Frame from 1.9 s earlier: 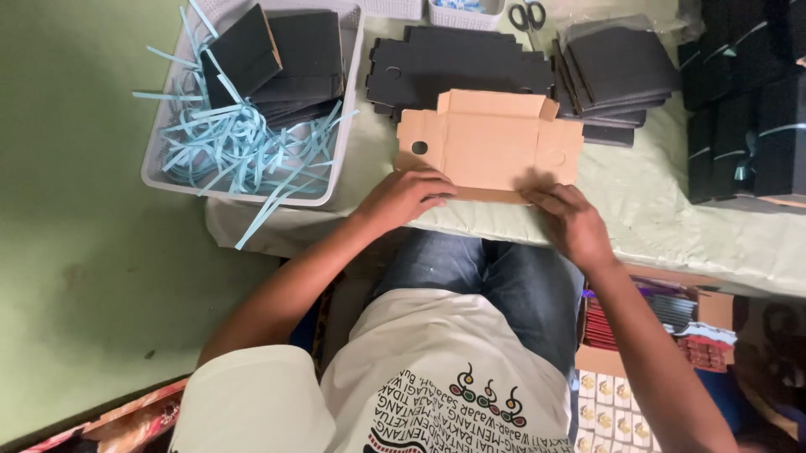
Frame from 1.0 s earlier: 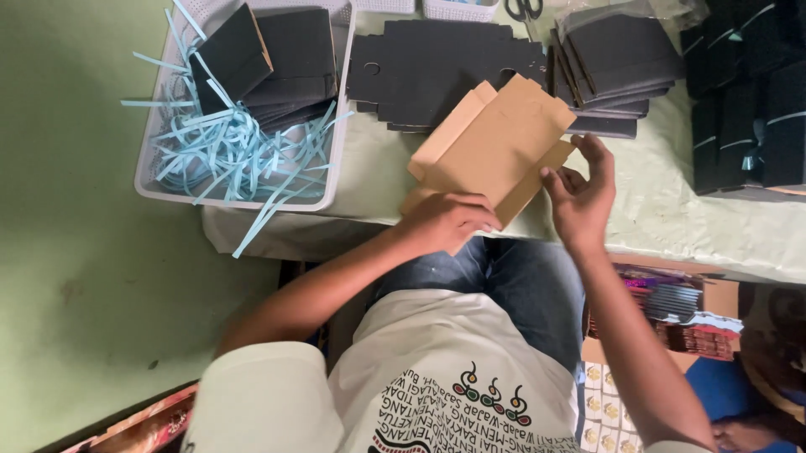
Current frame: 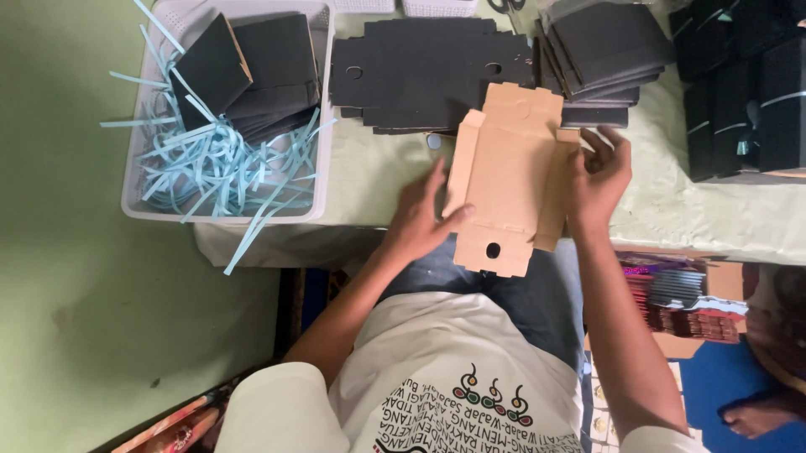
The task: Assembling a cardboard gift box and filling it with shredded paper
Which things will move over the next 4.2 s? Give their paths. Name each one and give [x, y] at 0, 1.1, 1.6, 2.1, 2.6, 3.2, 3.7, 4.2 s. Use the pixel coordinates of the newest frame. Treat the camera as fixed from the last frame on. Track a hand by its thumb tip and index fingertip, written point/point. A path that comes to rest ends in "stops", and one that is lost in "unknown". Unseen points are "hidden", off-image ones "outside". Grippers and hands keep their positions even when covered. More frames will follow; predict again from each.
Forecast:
cardboard box tray, brown inside and black outside: [509, 179] [512, 153] [500, 136] [508, 134] [506, 138] [519, 138] [535, 139] [535, 140]
left hand: [473, 209]/[441, 157] [467, 202]/[470, 136] [452, 181]/[455, 134] [459, 187]/[457, 146] [450, 229]/[459, 154] [491, 200]/[473, 154] [499, 197]/[488, 184] [503, 184]/[483, 173]
right hand: [580, 153]/[603, 126] [573, 205]/[586, 160] [535, 205]/[542, 164] [527, 198]/[521, 186] [515, 241]/[525, 180] [515, 204]/[593, 175] [545, 203]/[554, 198] [539, 185]/[575, 178]

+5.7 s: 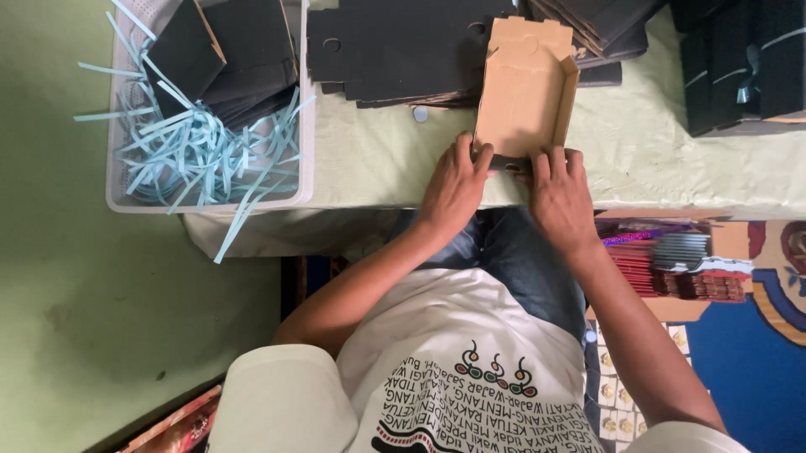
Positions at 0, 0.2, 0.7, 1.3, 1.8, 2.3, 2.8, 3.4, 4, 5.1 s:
cardboard box tray, brown inside and black outside: [524, 103] [523, 104] [523, 104] [524, 105] [531, 101] [531, 90] [524, 95] [506, 92] [488, 146] [543, 132]
left hand: [494, 171]/[486, 150] [494, 174]/[488, 149] [494, 172]/[489, 162] [496, 172]/[487, 164] [508, 168]/[488, 157] [508, 162]/[483, 124] [501, 160]/[497, 144] [474, 156]/[473, 133] [444, 108]/[445, 131] [485, 160]/[490, 123]
right hand: [522, 178]/[538, 166] [510, 179]/[536, 162] [513, 182]/[535, 173] [514, 180]/[538, 173] [508, 183]/[534, 180] [548, 151]/[570, 126] [505, 156]/[531, 133] [498, 158]/[518, 135] [603, 128]/[561, 125] [564, 190]/[608, 152]

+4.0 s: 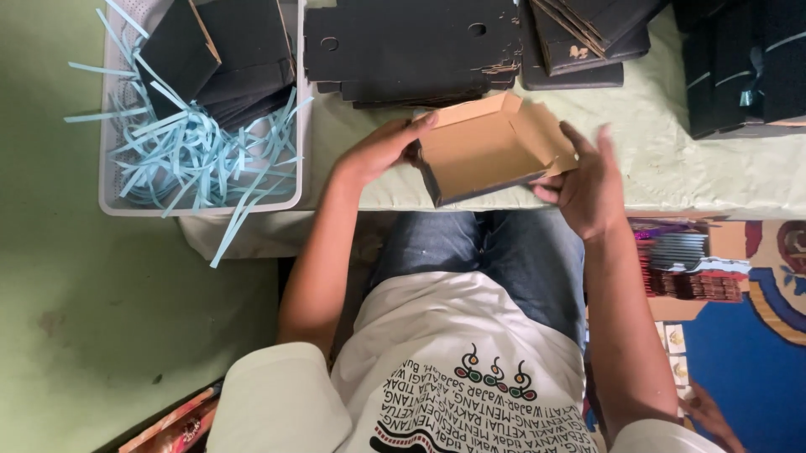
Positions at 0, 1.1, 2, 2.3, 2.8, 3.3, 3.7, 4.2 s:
cardboard box tray, brown inside and black outside: [489, 148] [545, 135] [545, 134] [544, 135] [547, 133] [546, 125] stops
left hand: [445, 111]/[446, 133] [485, 162]/[491, 124] [494, 164]/[493, 154] [479, 176]/[502, 153] [510, 206]/[494, 144] [509, 167]/[495, 148] [518, 158]/[492, 151] [507, 165]/[522, 154]
right hand: [605, 131]/[562, 127] [565, 193]/[610, 156] [556, 180]/[563, 172] [565, 205]/[564, 169] [547, 198]/[572, 166] [571, 177]/[577, 179] [566, 162]/[595, 153] [548, 177]/[543, 165]

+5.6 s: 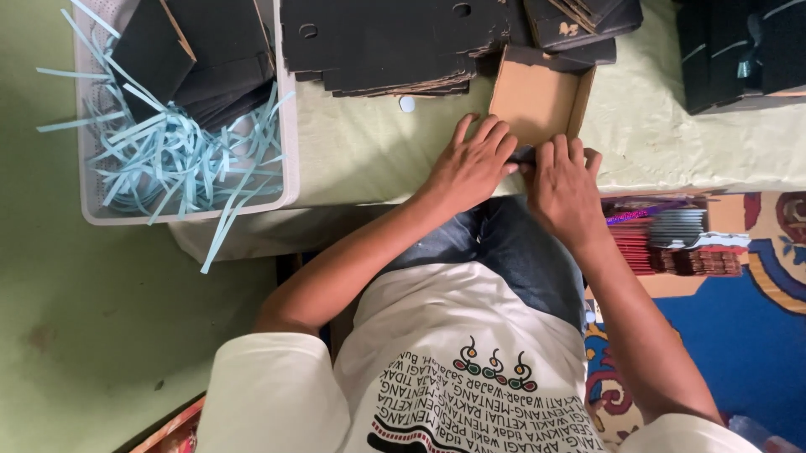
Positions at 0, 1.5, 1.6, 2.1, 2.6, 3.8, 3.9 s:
cardboard box tray, brown inside and black outside: [540, 106] [539, 107] [538, 107] [540, 105] [536, 108] [520, 112] [502, 104]
small black cardboard disc: hidden [594, 140] [589, 136] [592, 122] stops
left hand: [513, 166]/[504, 148] [504, 160]/[507, 148] [508, 166]/[506, 150] [509, 158]/[503, 149] [500, 163]/[501, 149] [486, 109]/[478, 112] [471, 102]/[456, 107]
right hand: [518, 170]/[543, 168] [608, 131]/[599, 138] [605, 125]/[599, 131] [538, 168]/[540, 157] [544, 164]/[542, 168] [558, 111]/[556, 121] [525, 101]/[539, 113]

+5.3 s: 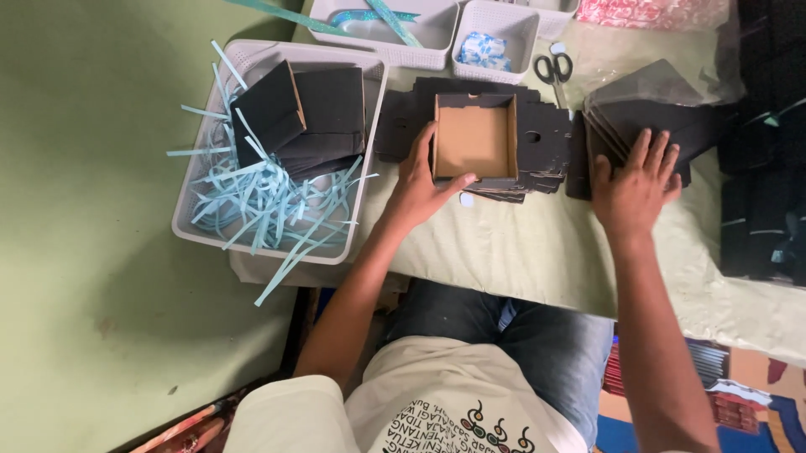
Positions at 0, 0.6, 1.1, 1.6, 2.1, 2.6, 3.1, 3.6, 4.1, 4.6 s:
black cardboard box sleeve: [655, 130] [683, 159] [597, 246] [609, 260] [606, 260] [607, 267] [614, 291] [615, 292] [607, 291] [608, 280]
left hand: [471, 176]/[434, 126] [491, 192]/[486, 166] [542, 214]/[549, 193] [569, 230]/[565, 195] [558, 232]/[552, 194] [546, 248]/[530, 184] [541, 258]/[550, 207] [533, 252]/[542, 221] [545, 246]/[523, 227] [542, 230]/[535, 222]
right hand: [600, 161]/[649, 131] [646, 200]/[647, 183] [626, 241]/[626, 228] [568, 243]/[604, 225] [550, 248]/[603, 218] [549, 270]/[626, 228] [547, 293]/[626, 243] [543, 287]/[617, 236] [541, 288]/[599, 227] [559, 267]/[639, 224]

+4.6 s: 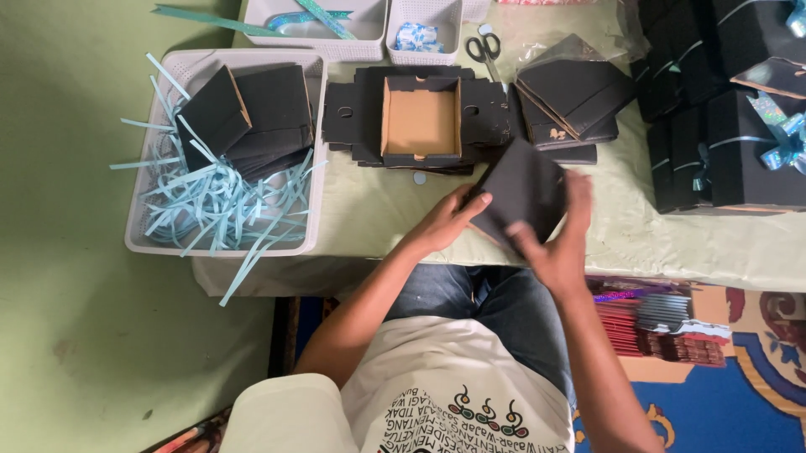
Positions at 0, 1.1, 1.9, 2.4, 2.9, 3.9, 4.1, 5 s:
cardboard box tray, brown inside and black outside: [422, 120] [422, 120] [422, 120] [456, 150] [470, 193] [462, 196] [465, 196] [457, 210]
black cardboard box sleeve: [520, 196] [521, 195] [367, 104] [359, 69] [422, 85] [447, 100] [448, 99] [449, 114]
left hand: [489, 193]/[485, 190] [499, 201]/[490, 210] [360, 92]/[354, 104] [346, 61]/[352, 66] [415, 78]/[414, 81] [441, 91]/[430, 99] [442, 95]/[430, 97] [440, 109]/[425, 110]
right hand: [509, 225]/[572, 173] [551, 182]/[568, 168] [464, 139]/[486, 128] [499, 168]/[493, 170] [513, 201]/[519, 174] [501, 213]/[505, 172] [506, 215]/[508, 173] [485, 183]/[495, 155]

